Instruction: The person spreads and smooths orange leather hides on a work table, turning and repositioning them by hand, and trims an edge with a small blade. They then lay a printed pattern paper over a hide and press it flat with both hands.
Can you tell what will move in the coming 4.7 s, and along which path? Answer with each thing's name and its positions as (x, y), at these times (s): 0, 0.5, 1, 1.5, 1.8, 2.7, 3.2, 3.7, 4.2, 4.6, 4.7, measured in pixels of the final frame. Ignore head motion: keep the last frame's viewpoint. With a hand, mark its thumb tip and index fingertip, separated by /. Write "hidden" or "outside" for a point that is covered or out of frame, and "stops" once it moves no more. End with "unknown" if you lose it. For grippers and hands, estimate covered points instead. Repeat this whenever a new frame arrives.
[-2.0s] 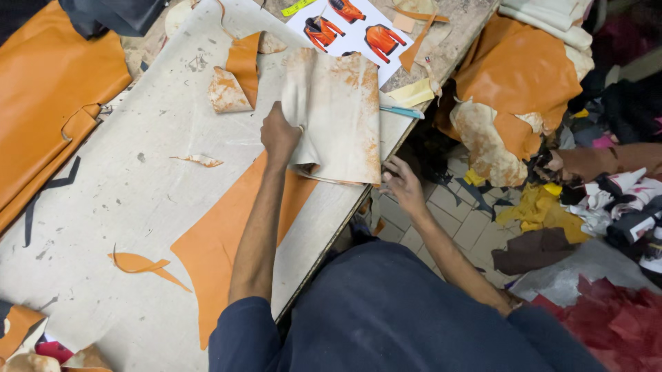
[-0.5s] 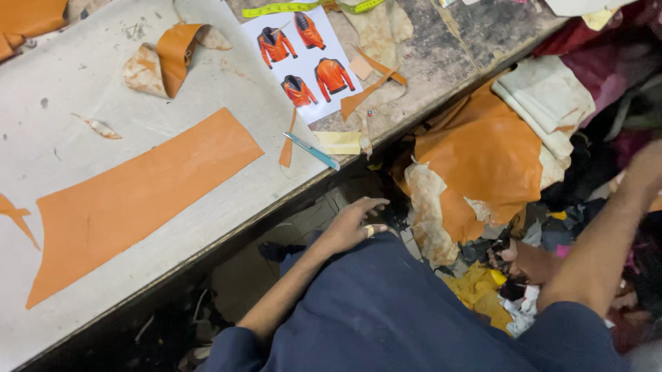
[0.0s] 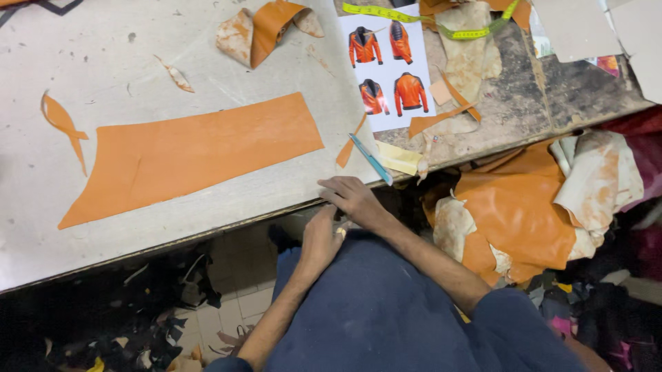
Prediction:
cut orange leather pattern panel with cream back: (197, 155) (217, 149) (221, 151) (228, 52) outside stops
thin leaf-shaped orange scrap: (64, 122) (64, 122) (64, 122) (61, 108) (66, 100) (78, 115) (148, 141) hidden hidden hidden hidden
curled orange and cream leather scrap: (246, 36) (246, 36) (246, 36) (246, 36) (171, 52) hidden hidden hidden hidden hidden hidden
small cream leather sliver: (177, 76) (177, 76) (177, 76) (177, 76) (177, 76) (177, 76) (177, 76) (177, 76) (168, 83) (347, 178) (359, 176)
teal-handled blade: (371, 159) (371, 159) (371, 159) (371, 159) (371, 159) (371, 159) (371, 159) (371, 159) (352, 152) (365, 70) (376, 75)
left hand: (348, 225)/(340, 208) (122, 192)/(94, 177) (52, 168)/(54, 171) (47, 90)/(8, 68) (29, 114)/(27, 108) outside outside unknown
right hand: (340, 200)/(330, 189) (250, 129)/(240, 108) (225, 109)/(232, 101) unknown

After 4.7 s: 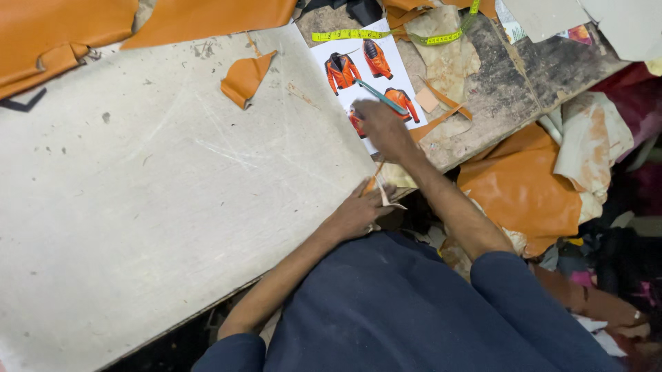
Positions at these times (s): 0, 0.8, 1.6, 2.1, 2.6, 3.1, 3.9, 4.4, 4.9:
small rounded orange leather offcut: (246, 79) (250, 71) (367, 26) stops
large folded orange leather hide: (57, 36) (57, 36) (57, 36) (57, 36) (57, 36) (57, 36) (57, 36) (21, 33) (105, 109)
left hand: (375, 228)/(390, 209) (237, 90)/(244, 67) (302, 37)/(298, 1) (257, 92)/(215, 79) (365, 147)/(363, 119) (393, 180)/(408, 153) (391, 253)/(386, 246) (165, 270)/(168, 270) outside
right hand: (362, 130)/(356, 109) (408, 154)/(400, 150) (395, 156)/(388, 151) (395, 156)/(388, 152) (395, 152)/(388, 148) (393, 159)/(389, 153) (324, 170)/(318, 171) (68, 36)/(39, 16) unknown

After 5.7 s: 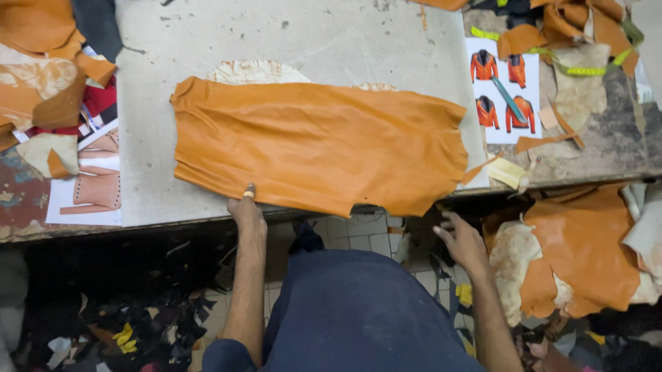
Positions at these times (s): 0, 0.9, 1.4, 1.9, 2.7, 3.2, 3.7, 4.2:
large folded orange leather hide: (321, 145) (392, 244) (24, 52) outside outside outside outside hidden
long ragged-edged orange leather hide: hidden hidden outside outside (155, 136) (123, 149) (242, 74) (327, 107)
left hand: (251, 180)/(242, 174) (191, 275)/(187, 255) outside unknown
right hand: (438, 229)/(446, 215) (500, 183)/(489, 172) outside outside (194, 147)/(196, 139) (188, 116)/(197, 104) outside (447, 139)/(466, 123)

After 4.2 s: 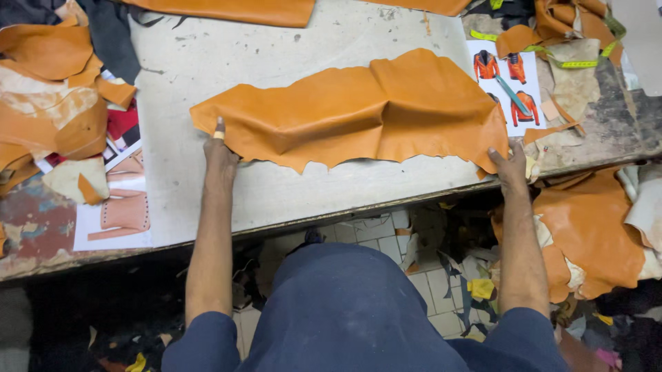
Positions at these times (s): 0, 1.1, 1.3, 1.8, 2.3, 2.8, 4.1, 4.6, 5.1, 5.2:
cut orange leather pattern panel with cream back: (429, 5) (429, 5) (429, 5) (429, 5) (429, 5) (429, 5) (429, 5) outside outside outside
long ragged-edged orange leather hide: (367, 116) (337, 137) (343, 137) (345, 135) (329, 136) (346, 136) (357, 134) stops
left hand: (224, 112)/(230, 111) (187, 138)/(177, 137) (178, 132)/(171, 139) (173, 150)/(170, 143) (153, 128)/(147, 131) (290, 159)/(292, 129) (581, 136)/(556, 130) (639, 136)/(644, 118) (604, 208)/outside (617, 209)/outside
right hand: (483, 138)/(498, 122) (435, 133)/(451, 108) (416, 106)/(435, 82) (424, 101)/(442, 80) (330, 134)/(354, 101) (264, 210)/(249, 177) (478, 84)/(473, 71) outside outside outside

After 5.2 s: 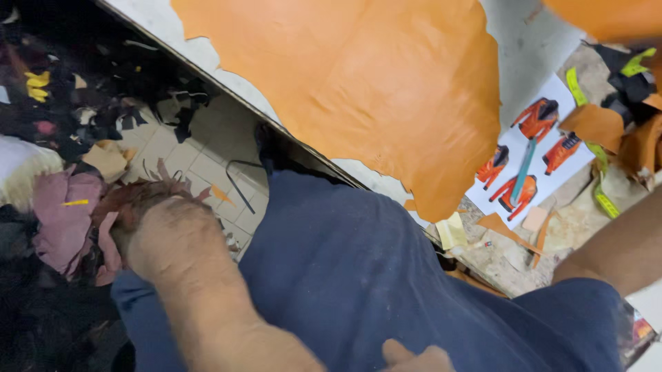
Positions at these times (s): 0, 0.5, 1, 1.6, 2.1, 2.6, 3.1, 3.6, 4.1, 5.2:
cut orange leather pattern panel with cream back: (610, 19) outside (270, 35) (288, 26) outside outside outside outside outside outside
long ragged-edged orange leather hide: (346, 72) (346, 72) (346, 72) (346, 72) (346, 72) (346, 72) (346, 72) (346, 72) (346, 72) (315, 54)
left hand: (351, 328)/(407, 349) (441, 280)/(458, 274) (249, 42)/(242, 10) outside outside outside outside outside outside outside
right hand: (597, 29)/(606, 11) outside (361, 97)/(337, 67) (327, 96)/(356, 82) (353, 36)/(385, 17) (344, 80)/(377, 66) (337, 73)/(380, 60) (319, 73)/(353, 52) (353, 106)/(389, 95) (418, 198)/(441, 199)

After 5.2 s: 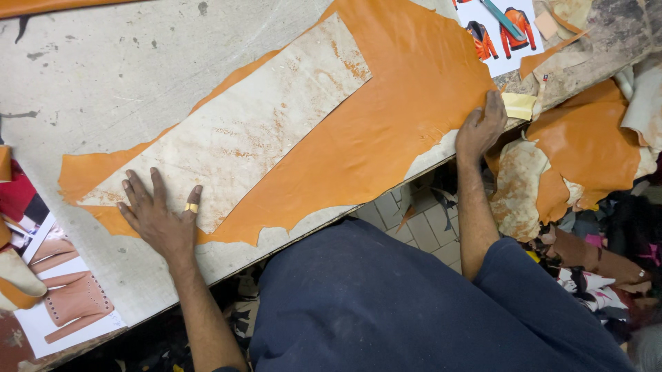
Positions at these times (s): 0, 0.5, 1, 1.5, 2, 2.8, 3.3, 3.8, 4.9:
teal-handled blade: (503, 19) (503, 19) (503, 19) (503, 19) (503, 3) (420, 36) (381, 17) (360, 18) (430, 39)
long ragged-edged orange leather hide: (305, 134) (311, 133) (321, 123) stops
left hand: (202, 188)/(154, 169) (204, 188)/(153, 169) (300, 103)/(292, 76) (344, 87)/(312, 39) (343, 89)/(335, 30) (356, 71)/(335, 27) (361, 74)/(337, 27) (345, 75)/(340, 22) (267, 93)/(210, 92)
right hand: (479, 105)/(493, 85) (480, 104)/(491, 84) (371, 115)/(369, 86) (377, 124)/(372, 93) (520, 21)/(516, 6) (432, 31)/(425, 25) (389, 47)/(376, 50) (385, 43)/(376, 48) (438, 44)/(420, 37)

